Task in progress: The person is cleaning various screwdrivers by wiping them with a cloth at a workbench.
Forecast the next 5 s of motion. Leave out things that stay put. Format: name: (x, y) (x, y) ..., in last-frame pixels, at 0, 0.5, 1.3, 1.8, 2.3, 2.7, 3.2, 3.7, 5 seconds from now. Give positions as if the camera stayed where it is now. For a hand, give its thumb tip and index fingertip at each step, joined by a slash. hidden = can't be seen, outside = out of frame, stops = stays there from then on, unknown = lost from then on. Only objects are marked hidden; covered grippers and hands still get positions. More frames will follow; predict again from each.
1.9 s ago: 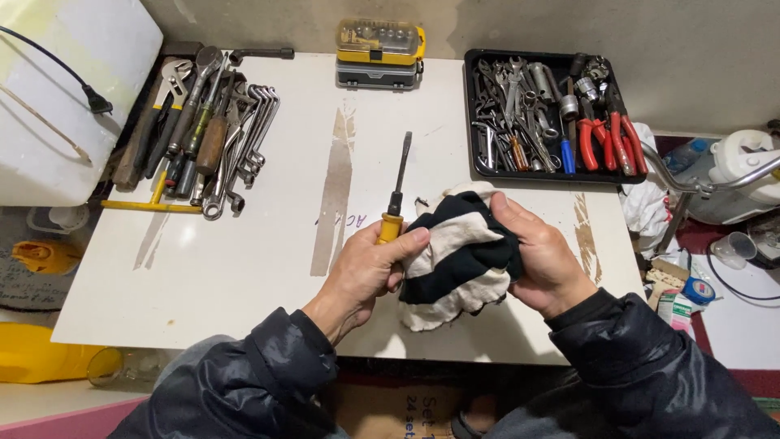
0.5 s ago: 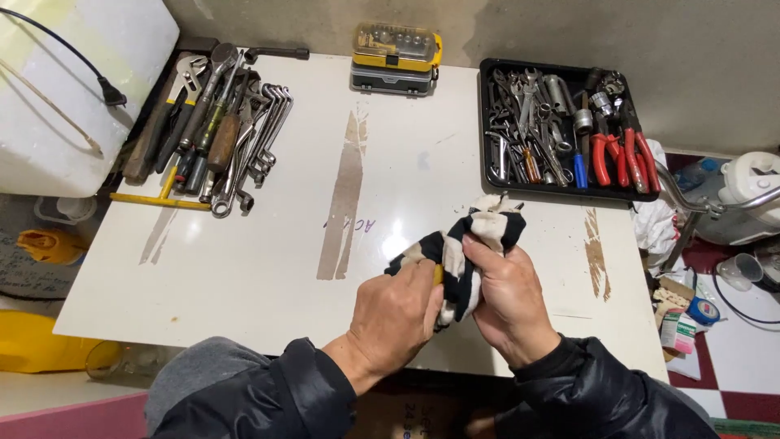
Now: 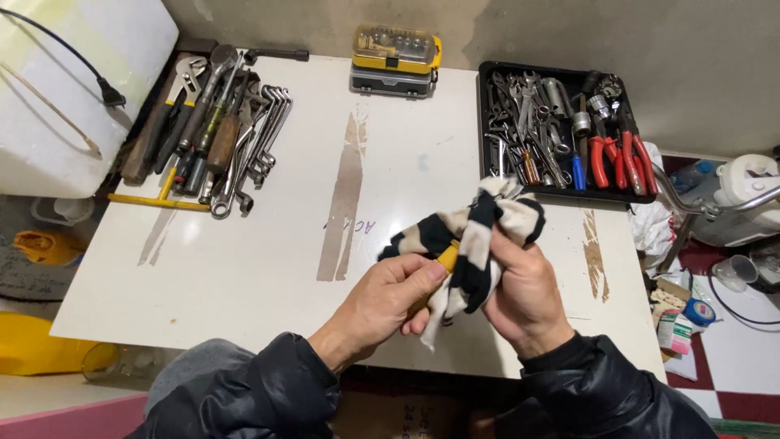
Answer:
yellow-handled screwdriver: (452, 251) (449, 256) (450, 244) (465, 250) (461, 252) (451, 248) (433, 269) (423, 281) (391, 245)
black and white striped cloth: (469, 250) (472, 243) (526, 219) (492, 233) (487, 239) (520, 223) (462, 251) (456, 265) (421, 293)
left hand: (444, 267)/(442, 294) (447, 279)/(442, 275) (440, 277)/(434, 282) (447, 263)/(453, 285) (440, 268)/(455, 298) (437, 282)/(444, 285) (440, 283)/(438, 304) (436, 291)/(409, 319) (380, 224)/(387, 235)
right hand: (483, 224)/(459, 212) (489, 213)/(463, 204) (564, 191)/(525, 176) (493, 209)/(486, 200) (503, 216)/(473, 214) (553, 191)/(520, 186) (455, 248)/(455, 231) (442, 257)/(441, 245) (421, 290)/(422, 255)

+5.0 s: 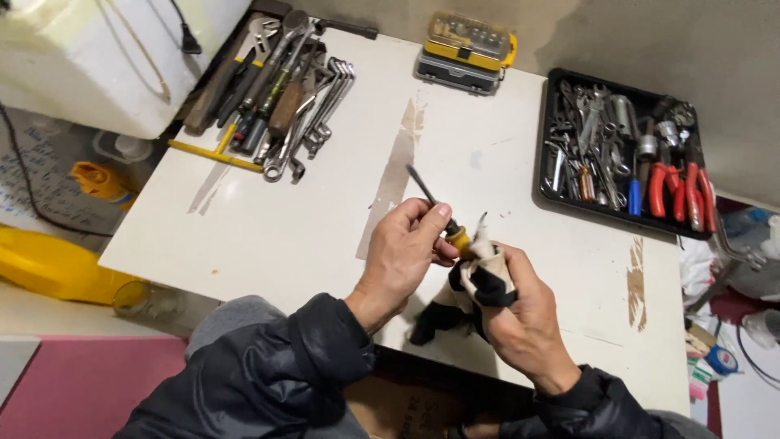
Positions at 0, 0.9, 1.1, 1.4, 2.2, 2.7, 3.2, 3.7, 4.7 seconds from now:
yellow-handled screwdriver: (453, 230) (458, 234) (459, 229) (460, 230) (475, 241) (454, 219) (456, 225) (432, 218) (447, 242)
black and white striped cloth: (473, 284) (497, 287) (488, 271) (505, 294) (510, 287) (505, 280) (492, 263) (461, 279) (443, 254)
left hand: (448, 208)/(450, 221) (469, 217)/(460, 217) (477, 232)/(473, 227) (468, 220)/(467, 214) (477, 231)/(484, 220) (460, 208)/(464, 203) (461, 214)/(470, 208) (430, 186)/(450, 193) (451, 212)/(458, 221)
right hand: (475, 280)/(478, 247) (483, 275)/(487, 246) (476, 278)/(479, 245) (502, 279)/(496, 267) (487, 268)/(492, 259) (490, 274)/(506, 260) (479, 259)/(486, 235) (447, 282)/(461, 259) (454, 250)/(449, 237)

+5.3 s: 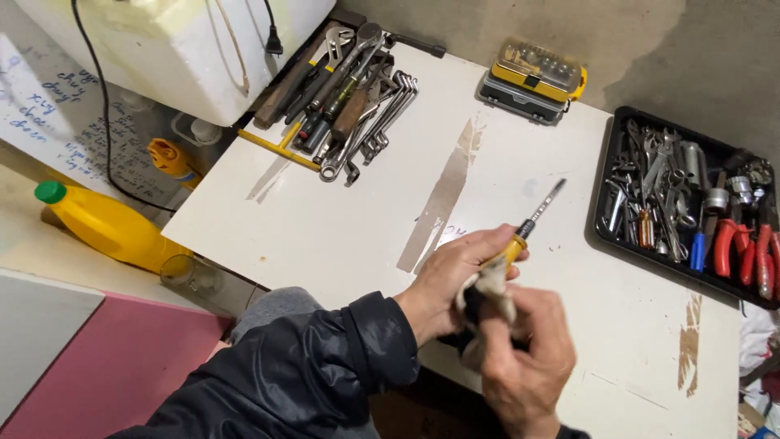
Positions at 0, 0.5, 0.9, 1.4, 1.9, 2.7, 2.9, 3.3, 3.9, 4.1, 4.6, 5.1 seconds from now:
yellow-handled screwdriver: (520, 239) (519, 232) (522, 230) (528, 234) (527, 228) (526, 227) (517, 213) (521, 223) (501, 203) (484, 206) (485, 226) (482, 230)
black and white striped cloth: (485, 307) (485, 304) (523, 263) (541, 256) (539, 257) (522, 262) (493, 294) (516, 265) (581, 280) (502, 288) (532, 293) (530, 287)
left hand: (511, 231)/(521, 241) (506, 221)/(524, 237) (507, 227)/(521, 232) (511, 227)/(535, 242) (508, 228)/(530, 242) (504, 224)/(539, 230) (506, 212)/(521, 226) (506, 221)/(536, 237) (503, 213)/(525, 221) (487, 213)/(511, 219) (522, 243)/(527, 245) (514, 233)/(508, 248)
right hand: (495, 300)/(498, 289) (492, 300)/(500, 289) (526, 271)/(533, 257) (544, 251)/(554, 232) (539, 249)/(552, 241) (523, 256)/(526, 267) (498, 286)/(498, 292) (515, 265)/(519, 273) (622, 255)/(597, 247) (514, 294)/(523, 266) (558, 259)/(572, 244) (532, 275)/(550, 296)

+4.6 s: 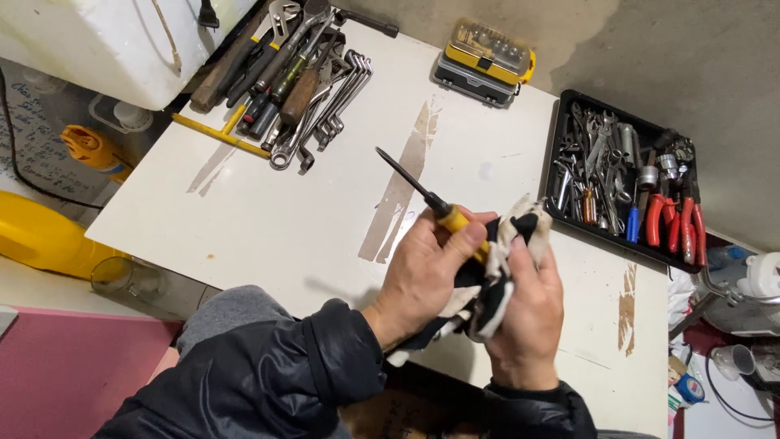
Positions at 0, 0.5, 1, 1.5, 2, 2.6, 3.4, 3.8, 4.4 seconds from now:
yellow-handled screwdriver: (444, 211) (440, 215) (436, 206) (507, 235) (508, 262) (483, 203) (481, 232) (451, 195) (507, 242)
black and white striped cloth: (490, 274) (489, 270) (467, 272) (511, 271) (519, 295) (559, 262) (512, 286) (525, 276) (559, 289)
left hand: (480, 227)/(485, 228) (472, 217)/(466, 232) (465, 212)/(469, 226) (483, 224)/(500, 259) (507, 286)/(502, 278) (474, 240)/(482, 242) (500, 271)/(487, 270) (478, 234)/(470, 237) (508, 258)/(498, 276)
right hand: (514, 240)/(525, 225) (490, 258)/(508, 278) (464, 278)/(474, 262) (522, 250)/(483, 251) (518, 256)/(502, 253) (598, 263)/(568, 224) (525, 287)/(530, 245) (589, 292)/(574, 252) (575, 285)/(574, 266)

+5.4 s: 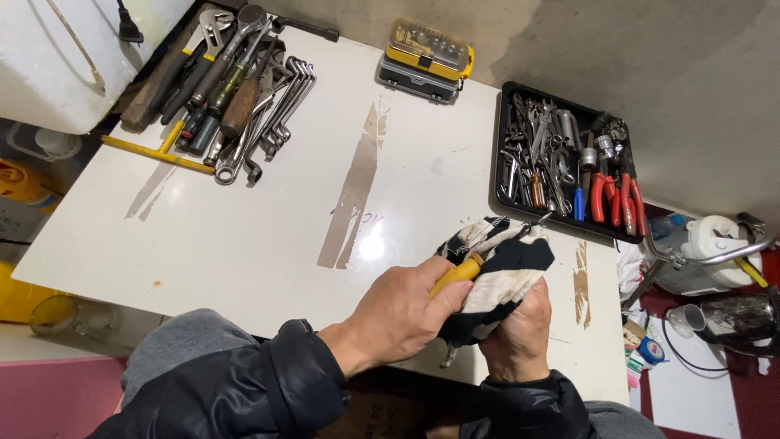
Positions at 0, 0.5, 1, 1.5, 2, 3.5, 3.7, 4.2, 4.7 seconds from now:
yellow-handled screwdriver: (475, 259) (435, 228) (383, 180) (388, 188) (407, 207) (474, 270) (471, 266) (463, 256) (482, 271)
black and white striped cloth: (495, 276) (532, 264) (489, 263) (489, 263) (489, 263) (495, 264) (495, 267) (540, 250) (519, 252)
left hand: (467, 284)/(443, 302) (423, 243)/(427, 273) (370, 192)/(385, 226) (372, 200)/(387, 232) (395, 223)/(405, 251) (459, 269)/(468, 307) (462, 288)/(453, 282) (456, 262)/(445, 292) (469, 266)/(473, 308)
right hand: (522, 285)/(524, 269) (564, 245)/(564, 231) (618, 269)/(581, 250) (600, 343)/(574, 280) (479, 284)/(518, 246) (504, 250)/(481, 238) (501, 242)/(482, 243) (574, 223)/(538, 206) (546, 226)/(507, 214)

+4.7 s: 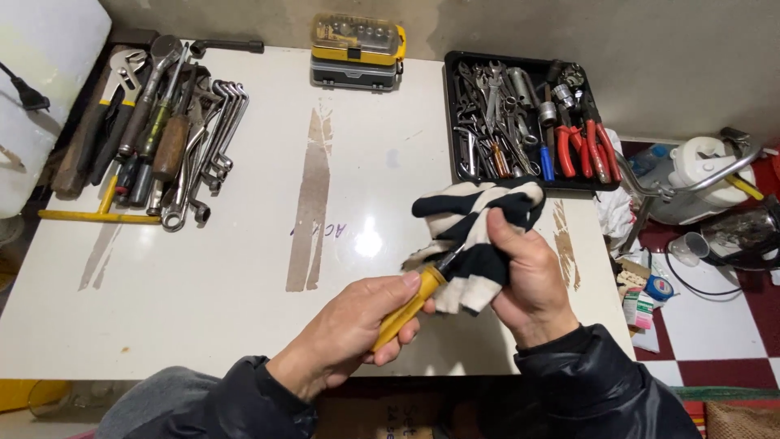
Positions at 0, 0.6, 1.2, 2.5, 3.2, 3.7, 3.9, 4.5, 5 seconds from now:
yellow-handled screwdriver: (434, 273) (426, 283) (440, 289) (432, 287) (418, 289) (433, 282) (416, 279) (439, 277) (426, 278)
black and white striped cloth: (475, 241) (500, 262) (501, 246) (492, 247) (487, 250) (498, 240) (520, 225) (468, 249) (505, 232)
left hand: (418, 273)/(434, 314) (417, 296)/(414, 302) (422, 285)/(437, 321) (424, 290)/(431, 311) (420, 307)/(411, 305) (430, 297)/(432, 300) (416, 295)/(414, 299) (427, 278)/(443, 304) (422, 288)/(427, 304)
right hand: (491, 211)/(454, 205) (488, 240)/(483, 243) (513, 214)/(504, 226) (502, 214)/(492, 199) (491, 228)/(486, 195) (518, 206)/(508, 200) (548, 203)/(534, 192) (463, 237)/(437, 220) (516, 209)/(484, 198)

